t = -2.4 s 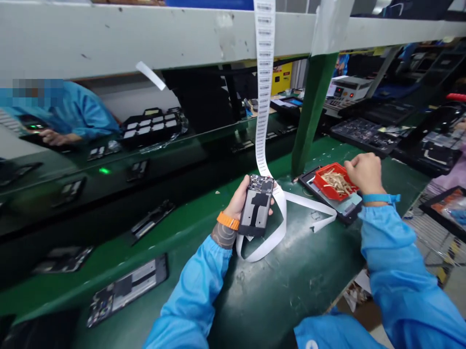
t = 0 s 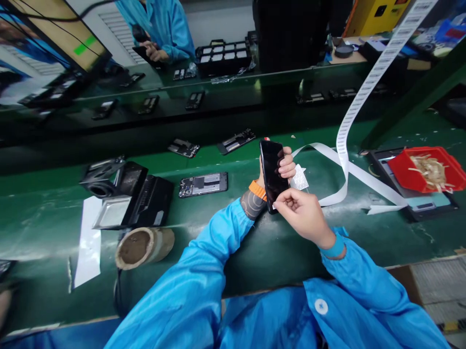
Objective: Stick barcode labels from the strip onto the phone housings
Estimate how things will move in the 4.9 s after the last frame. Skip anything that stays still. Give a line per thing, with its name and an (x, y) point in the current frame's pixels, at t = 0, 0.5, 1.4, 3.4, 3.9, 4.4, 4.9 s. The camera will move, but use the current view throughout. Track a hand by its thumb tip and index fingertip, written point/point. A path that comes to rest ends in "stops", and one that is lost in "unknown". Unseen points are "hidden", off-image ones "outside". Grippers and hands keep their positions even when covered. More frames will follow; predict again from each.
black phone housing: (274, 174) (286, 168) (305, 181) hidden hidden (281, 207) (283, 199)
left hand: (277, 148)/(286, 151) (257, 141)/(279, 147) (302, 186)/(311, 156) unknown
right hand: (274, 202)/(277, 207) (293, 185)/(294, 174) (308, 175)/(319, 186) unknown

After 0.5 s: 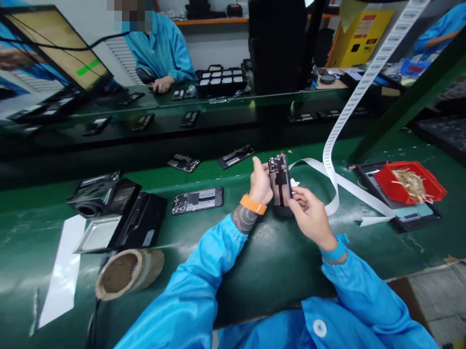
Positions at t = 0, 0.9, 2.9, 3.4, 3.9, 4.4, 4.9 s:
black phone housing: (280, 184) (299, 196) hidden hidden (277, 223) (279, 215) (280, 215)
left hand: (253, 159)/(273, 164) (296, 202)/(303, 173) unknown
right hand: (287, 200)/(288, 190) (302, 190)/(312, 201) unknown

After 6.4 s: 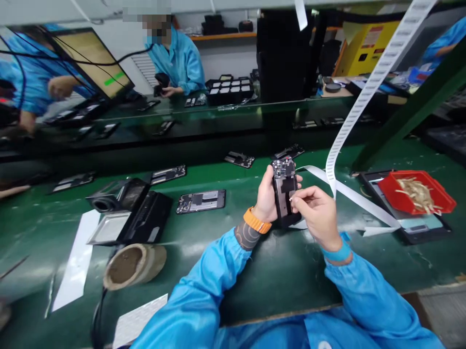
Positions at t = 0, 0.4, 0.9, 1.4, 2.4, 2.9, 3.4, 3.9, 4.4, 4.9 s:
black phone housing: (286, 192) (290, 198) (290, 203) (286, 200) (243, 139) (232, 122) stops
black phone housing: (290, 152) (290, 152) (290, 152) (290, 152) (290, 152) (290, 152) (294, 137) (282, 154) (290, 172) (300, 188)
long white barcode label strip: (331, 161) (331, 161) (331, 161) (331, 161) (331, 161) (331, 161) (331, 161) (335, 144) stops
left hand: (269, 165)/(299, 169) (287, 167)/(295, 181) (290, 170)/(288, 172) (280, 170)/(279, 170) unknown
right hand: (291, 196)/(296, 199) (291, 196)/(296, 199) (293, 197)/(297, 199) (294, 198)/(304, 192) unknown

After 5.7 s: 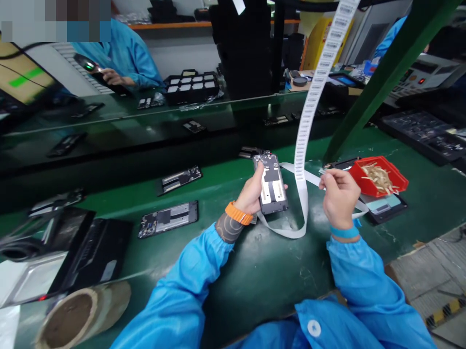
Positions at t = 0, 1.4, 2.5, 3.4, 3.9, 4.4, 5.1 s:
black phone housing: (270, 183) hidden (282, 198) (274, 192) (279, 199) (273, 193) (279, 199)
right hand: (325, 174)/(324, 173) (281, 189)/(283, 185) (294, 186)/(294, 187) (285, 195)/(280, 194) (291, 190)/(289, 189) (286, 201)/(286, 206) (290, 190)/(288, 191)

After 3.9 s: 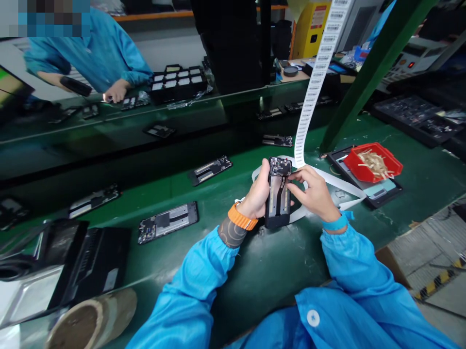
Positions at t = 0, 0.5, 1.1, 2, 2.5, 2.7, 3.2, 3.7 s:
black phone housing: (278, 193) (272, 187) (278, 193) (276, 190) (272, 189) (271, 185) (278, 192) (275, 191)
left hand: (266, 158)/(294, 171) (249, 156)/(281, 166) (265, 158)/(296, 172) (257, 156)/(292, 166) (254, 156)/(281, 168) (251, 154)/(276, 169) (265, 158)/(293, 170) (262, 155)/(287, 169)
right hand: (290, 183)/(288, 182) (286, 194)/(287, 199) (288, 182)/(287, 184) (288, 182)/(283, 180) (287, 193)/(291, 200) (285, 194)/(286, 200) (288, 182)/(286, 183) (286, 188)/(288, 194)

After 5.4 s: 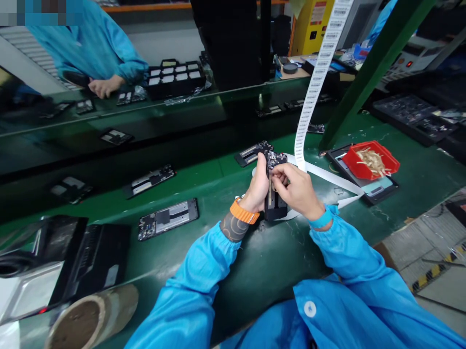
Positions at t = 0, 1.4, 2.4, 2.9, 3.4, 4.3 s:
black phone housing: (275, 186) (273, 173) (202, 125) (188, 115) stops
black phone housing: hidden hidden (329, 107) (292, 111) (255, 116) (183, 252)
left hand: (262, 151)/(286, 160) (246, 150)/(278, 149) unknown
right hand: (276, 177)/(272, 179) (319, 172)/(314, 164) (316, 176)/(310, 170) (313, 171)/(310, 169) (319, 177)/(315, 174) (302, 195)/(299, 192)

